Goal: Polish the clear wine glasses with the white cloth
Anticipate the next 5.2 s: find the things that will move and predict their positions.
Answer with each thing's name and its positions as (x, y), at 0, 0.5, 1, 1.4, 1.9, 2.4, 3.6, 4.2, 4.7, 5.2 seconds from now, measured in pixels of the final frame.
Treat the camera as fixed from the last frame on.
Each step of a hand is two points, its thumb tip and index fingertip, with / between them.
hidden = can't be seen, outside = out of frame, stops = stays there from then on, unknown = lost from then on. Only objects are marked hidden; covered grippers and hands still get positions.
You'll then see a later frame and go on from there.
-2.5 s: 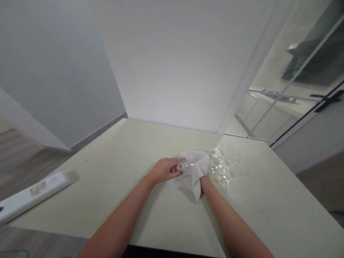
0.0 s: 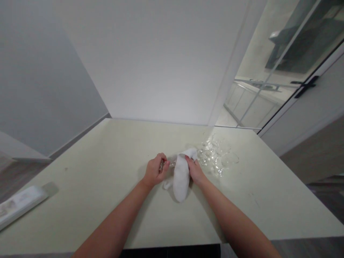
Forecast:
white cloth: (181, 177) (180, 176) (180, 174) (176, 172) (178, 176) (182, 182) hidden (185, 163) (185, 171) (184, 172)
clear wine glass: (174, 163) (175, 161) (175, 159) (171, 159) (175, 166) (176, 169) (177, 170) (182, 156) (176, 161) (177, 157)
left hand: (169, 161)/(166, 162) (173, 163)/(172, 163) (172, 162)/(170, 157) (168, 155)/(165, 159) (167, 155)/(164, 161) (166, 155)/(164, 162) (169, 157)/(166, 163) (176, 159)/(174, 163) (175, 166)/(170, 158) (173, 163)/(173, 152)
right hand: (185, 157)/(183, 157) (185, 158)/(183, 156) (186, 158)/(185, 153) (177, 168)/(183, 154) (177, 169)/(175, 164) (178, 173)/(175, 168) unknown

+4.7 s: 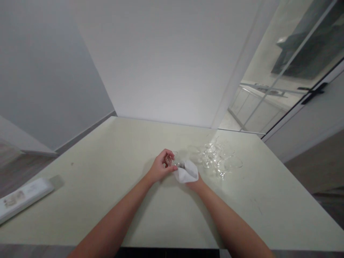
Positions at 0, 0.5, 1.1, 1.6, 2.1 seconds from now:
left hand: (177, 167)/(173, 158) (176, 163)/(176, 152) (172, 157)/(176, 151) (177, 164)/(177, 156) (155, 145)/(162, 144)

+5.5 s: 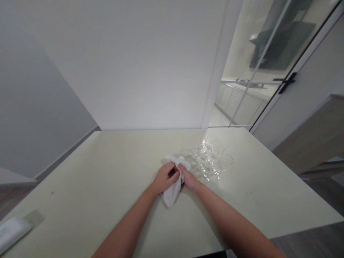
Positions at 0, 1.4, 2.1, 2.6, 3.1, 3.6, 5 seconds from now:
white cloth: (173, 183) (174, 185) (173, 186) (174, 192) (174, 190) (174, 187) (173, 186)
bunch of clear wine glasses: (203, 157) (203, 157) (203, 157) (203, 157) (203, 157) (182, 144) (133, 158)
left hand: (180, 172)/(176, 175) (177, 174)/(176, 176) (177, 173)/(177, 173) (184, 157)/(185, 156) (205, 148)/(211, 142) (176, 135)/(178, 133) (148, 143)/(144, 133)
right hand: (179, 164)/(172, 168) (173, 169)/(168, 167) (173, 168)/(168, 166) unknown

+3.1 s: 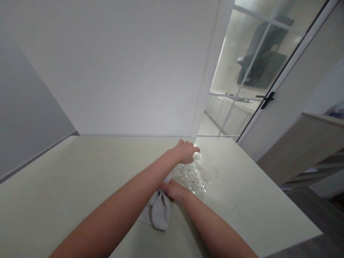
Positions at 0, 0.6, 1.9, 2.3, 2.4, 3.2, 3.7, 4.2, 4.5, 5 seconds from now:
white cloth: (153, 207) (155, 203) (155, 202) (155, 203) (155, 203) (156, 204) (155, 203) (156, 203) (156, 203) (160, 194)
bunch of clear wine glasses: (189, 168) (168, 155) (103, 172) stops
bunch of clear wine glasses: (202, 178) (202, 178) (202, 178) (202, 178) (202, 179) (135, 177) (71, 220) (71, 201) (65, 202) (65, 202)
left hand: (192, 159)/(199, 152) (162, 144)/(164, 142) (129, 153)/(125, 142) (200, 170)/(213, 172) (201, 171)/(211, 173) (116, 176)/(128, 175) (55, 208)/(64, 212) (63, 189)/(66, 190) (59, 191)/(69, 182) (162, 195)/(156, 191)

